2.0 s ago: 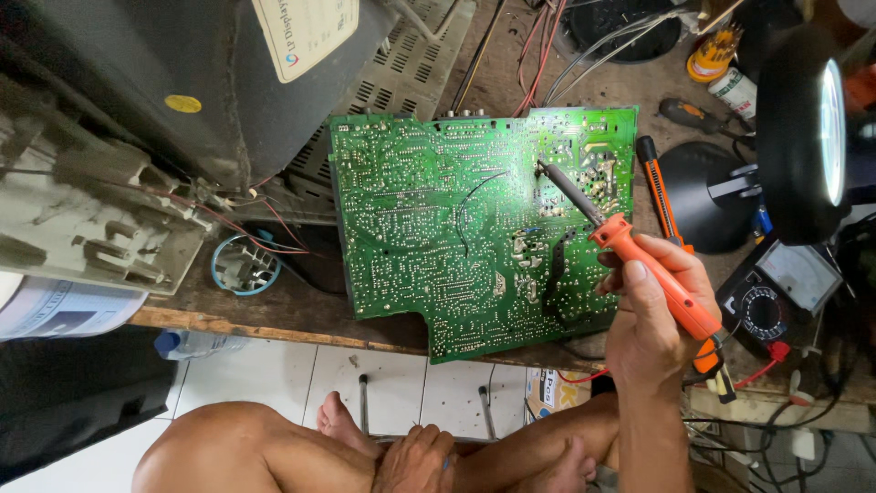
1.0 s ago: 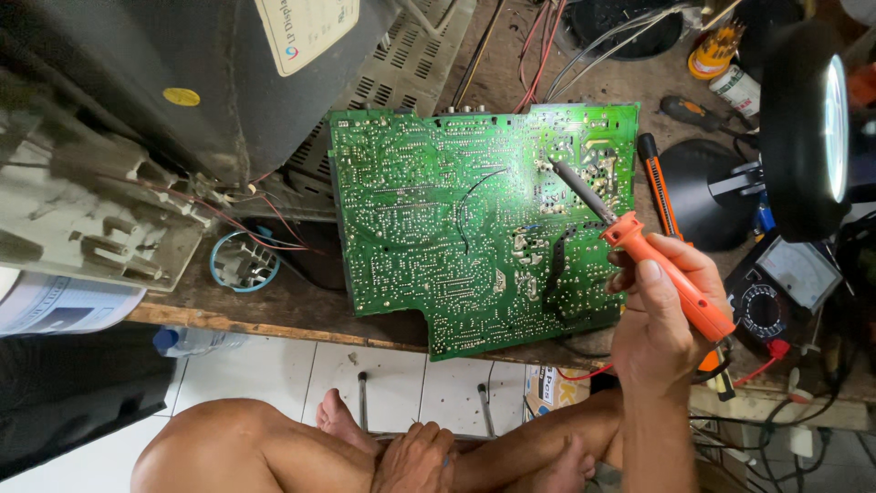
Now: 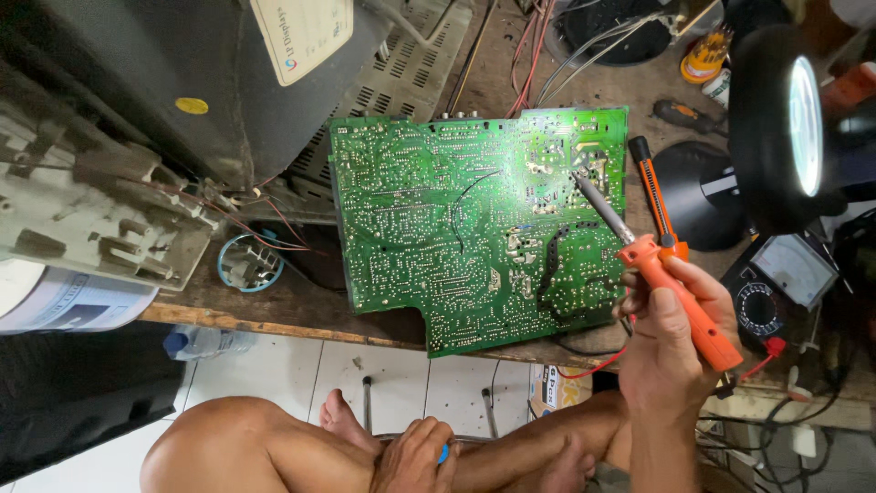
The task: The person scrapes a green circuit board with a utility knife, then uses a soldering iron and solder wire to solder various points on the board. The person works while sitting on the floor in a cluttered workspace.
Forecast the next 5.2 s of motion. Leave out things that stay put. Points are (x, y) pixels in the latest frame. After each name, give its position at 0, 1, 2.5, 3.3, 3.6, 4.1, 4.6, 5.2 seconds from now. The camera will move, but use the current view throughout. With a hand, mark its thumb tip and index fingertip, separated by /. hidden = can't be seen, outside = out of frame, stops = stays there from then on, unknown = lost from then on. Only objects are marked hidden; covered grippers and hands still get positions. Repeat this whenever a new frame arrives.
orange soldering iron: (656, 271) (616, 357) (644, 331) (610, 339) (602, 344) (596, 354) (592, 357) (595, 362)
blue solder spool: (442, 453) (527, 399) (532, 378) (516, 393) (513, 393) (512, 402) (527, 416) (536, 434)
left hand: (456, 448)/(444, 450) (562, 393)/(555, 390) (550, 392)/(545, 349) (563, 391)/(558, 372) (559, 382)/(554, 380) (559, 386)/(553, 386) (572, 399)/(561, 396) (582, 423)/(594, 421)
right hand: (662, 297)/(673, 262) (590, 393)/(605, 363) (601, 372)/(640, 331) (581, 372)/(612, 340) (575, 379)/(601, 345) (574, 388)/(592, 362) (574, 394)/(593, 366) (583, 405)/(602, 371)

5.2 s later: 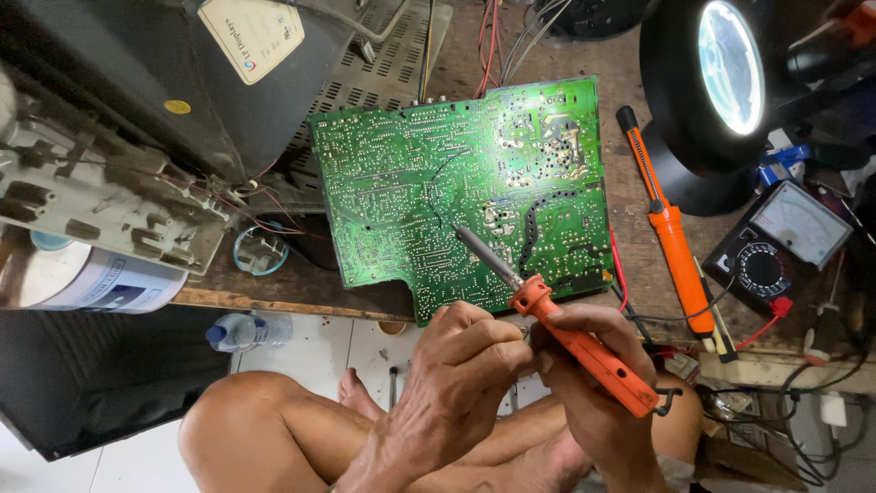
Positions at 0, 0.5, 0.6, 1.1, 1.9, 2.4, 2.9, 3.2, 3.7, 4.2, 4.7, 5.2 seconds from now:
orange soldering iron: (552, 315) (564, 310) (561, 309) (579, 302) (593, 299) (598, 296) (579, 297) (583, 285) (642, 176) (616, 156) (613, 152) (613, 147)
blue solder spool: (476, 370) (476, 380) (477, 365) (471, 375) (312, 282) (289, 265) stops
piece of solder wire: hidden hidden (527, 340) (536, 347) (553, 319) (555, 315) (544, 329) (546, 308) (489, 137) stops
left hand: (515, 358)/(534, 360) (523, 372)/(519, 376) (505, 362)/(506, 368) (463, 312)/(467, 326) (321, 289)/(286, 262) (297, 271)/(266, 256) (533, 335)/(532, 324) (529, 308)/(526, 312) (476, 141)/(472, 146) (482, 125)/(477, 142) stops
right hand: (542, 356)/(557, 322) (549, 344)/(563, 319) (546, 340)/(561, 316) (564, 337)/(578, 310) (577, 331)/(592, 302) (580, 321)/(599, 298) (561, 327)/(581, 300) (568, 312)/(587, 286) (661, 179)/(643, 163) (638, 148)/(621, 152) (635, 143)/(621, 149) (632, 143)/(625, 136)

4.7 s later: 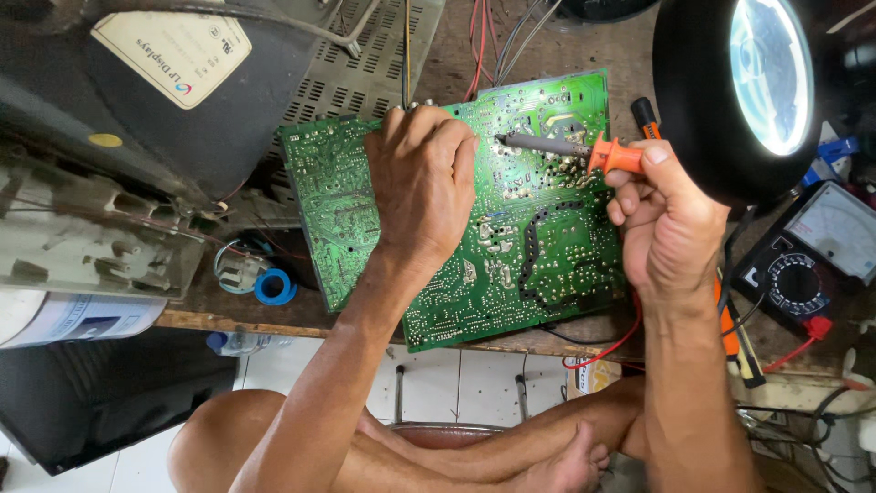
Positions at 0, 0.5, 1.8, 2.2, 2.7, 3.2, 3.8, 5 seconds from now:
right hand: (651, 148)/(634, 153) (647, 146)/(639, 137) (656, 152)/(649, 143) (650, 152)/(639, 146) stops

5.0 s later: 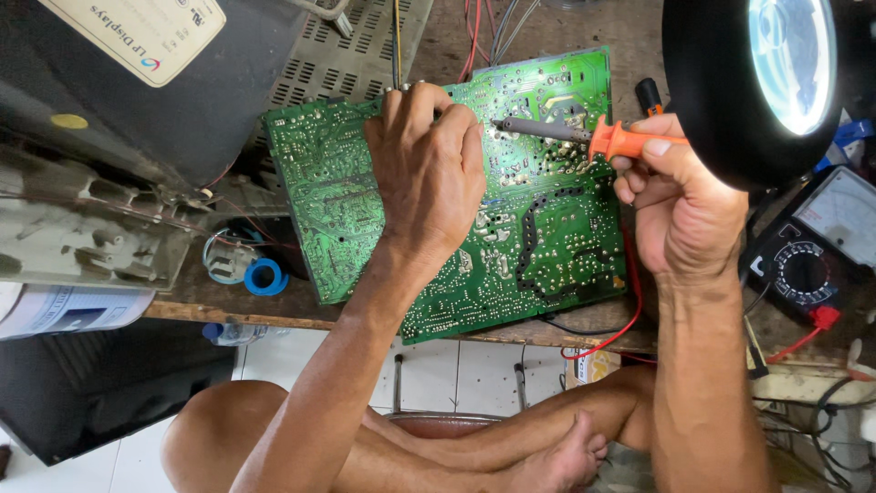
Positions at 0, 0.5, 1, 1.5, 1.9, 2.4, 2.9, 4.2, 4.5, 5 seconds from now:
orange soldering iron: (626, 142) (626, 143) (628, 143) (622, 142) (623, 144) (650, 158) (624, 157) (775, 225) (775, 245) (771, 262)
piece of solder wire: (489, 125) (489, 125) (488, 124) (369, 187) (289, 226) (297, 243) (304, 243) hidden hidden hidden
left hand: (482, 125)/(467, 137) (484, 125)/(468, 136) (482, 123)/(467, 135) (359, 191)/(351, 192) (276, 233)/(270, 231) (286, 251)/(283, 247) (293, 249)/(290, 248) (275, 298)/(275, 294) (294, 298)/(288, 282) (270, 282)/(269, 279)
right hand: (651, 148)/(639, 132) (650, 147)/(638, 131) (652, 148)/(641, 133) (653, 149)/(647, 137) (653, 150)/(640, 137) (682, 169)/(672, 157) (650, 165)/(639, 153) (794, 241)/(782, 238) (801, 272)/(789, 255) (778, 277)/(794, 256)

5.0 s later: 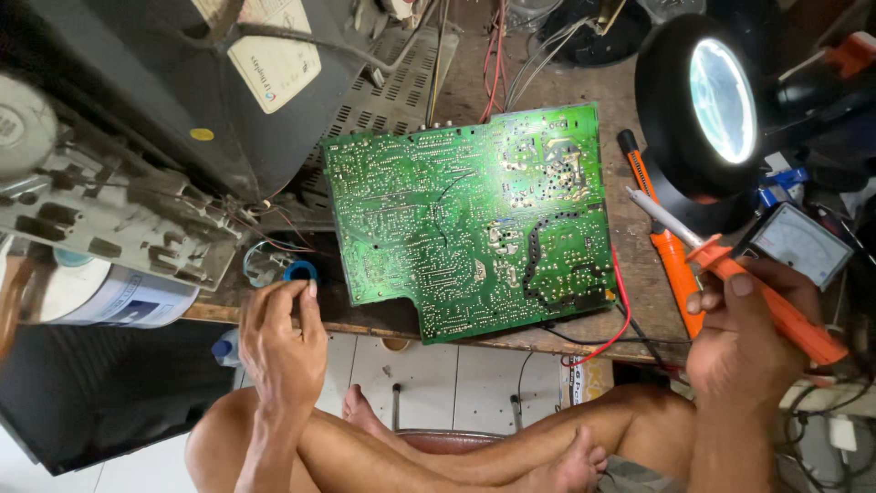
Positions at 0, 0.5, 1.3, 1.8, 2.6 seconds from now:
orange soldering iron: (730, 271) (749, 245) (676, 214) (676, 207) (659, 195)
left hand: (308, 287)/(307, 285) (335, 210)/(307, 191) (326, 169)/(337, 189) (315, 176)/(329, 199) (317, 179)/(331, 200)
right hand: (735, 281)/(747, 267) (725, 230)/(738, 223) (697, 218)/(684, 201) (708, 213)/(702, 206) (681, 206)/(681, 182)

